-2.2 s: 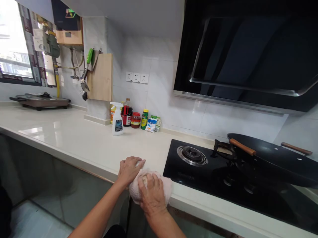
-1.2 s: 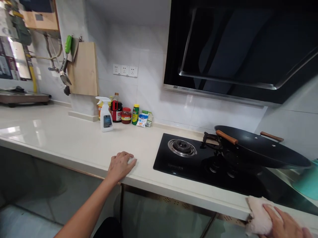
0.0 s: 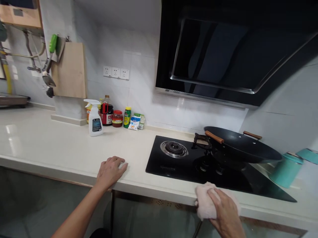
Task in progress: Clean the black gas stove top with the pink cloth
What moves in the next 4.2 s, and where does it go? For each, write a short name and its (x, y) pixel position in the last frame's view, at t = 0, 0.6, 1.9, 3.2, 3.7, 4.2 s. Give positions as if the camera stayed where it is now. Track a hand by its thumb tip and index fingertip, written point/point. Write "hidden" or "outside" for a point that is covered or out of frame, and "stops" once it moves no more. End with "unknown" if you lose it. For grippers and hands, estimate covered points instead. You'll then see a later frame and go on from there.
pink cloth: (215, 202) (215, 203) (238, 180) (195, 162) (191, 150) (167, 139)
right hand: (213, 212)/(207, 193) (217, 213)/(206, 187) (228, 171)/(229, 167) (188, 157)/(190, 156) (184, 144)/(186, 144) (161, 140)/(163, 137)

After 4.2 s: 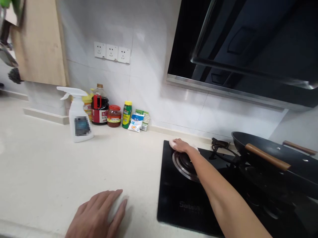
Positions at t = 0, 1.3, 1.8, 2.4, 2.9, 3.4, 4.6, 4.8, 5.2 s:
pink cloth: (180, 145) hidden (202, 155) (173, 154) (196, 207) (201, 210) (199, 211) (157, 226) outside

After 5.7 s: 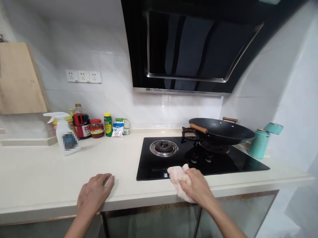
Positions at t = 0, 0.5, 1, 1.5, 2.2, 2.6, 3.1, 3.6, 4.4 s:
pink cloth: (181, 181) (178, 157) (179, 145) (142, 145) (138, 181) (156, 171) (163, 174) (177, 172) (94, 190)
left hand: (111, 178)/(111, 178) (111, 179)/(111, 179) (114, 181)/(113, 179) (110, 182)/(110, 180) (110, 179)/(111, 179) (109, 180)/(111, 181) (147, 169)/(146, 162) (201, 179)/(195, 168) (104, 181)/(100, 174)
right hand: (184, 180)/(184, 176) (177, 154)/(180, 153) (175, 140)/(177, 142) (140, 145)/(141, 142) (142, 192)/(143, 182) (162, 161)/(160, 163) (193, 167)/(190, 169) (212, 166)/(206, 166) (200, 171)/(200, 169)

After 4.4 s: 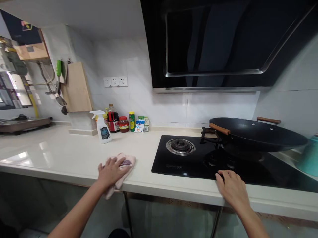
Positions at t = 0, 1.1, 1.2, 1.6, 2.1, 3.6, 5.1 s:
pink cloth: (119, 172) (194, 185) (185, 183) (132, 179) (137, 159) (153, 146) (141, 165)
left hand: (127, 167)/(124, 160) (206, 205)/(201, 187) (196, 204)/(191, 185) (134, 183)/(136, 174) (129, 147)/(135, 151) (157, 145)/(158, 142) (147, 164)/(150, 157)

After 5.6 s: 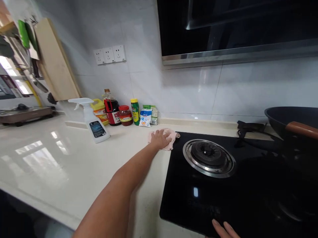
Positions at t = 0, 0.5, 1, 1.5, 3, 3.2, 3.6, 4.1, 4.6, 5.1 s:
pink cloth: (163, 139) (122, 150) (101, 186) (139, 237) (68, 205) (54, 206) outside (93, 224) (69, 216) outside
left hand: (172, 138)/(170, 133) (129, 148)/(129, 141) (112, 186)/(113, 170) (150, 231)/(155, 206) (70, 200)/(82, 186) (63, 202)/(74, 189) outside/(156, 224) outside/(97, 203) (64, 228)/(76, 199) outside/(187, 227)

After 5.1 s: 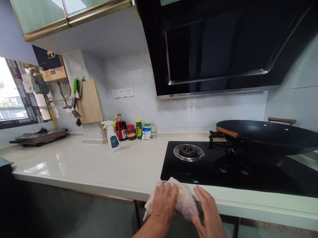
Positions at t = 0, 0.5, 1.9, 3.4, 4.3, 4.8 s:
pink cloth: (171, 200) (199, 200) (261, 207) (300, 208) (218, 201) (311, 210)
left hand: (173, 203)/(176, 186) (199, 210)/(200, 190) (169, 176)/(169, 175) (166, 177)/(165, 173) stops
right hand: (193, 208)/(194, 190) (198, 210)/(200, 189) (250, 202)/(251, 190) (313, 218)/(292, 191) (215, 208)/(210, 186) outside/(299, 191)

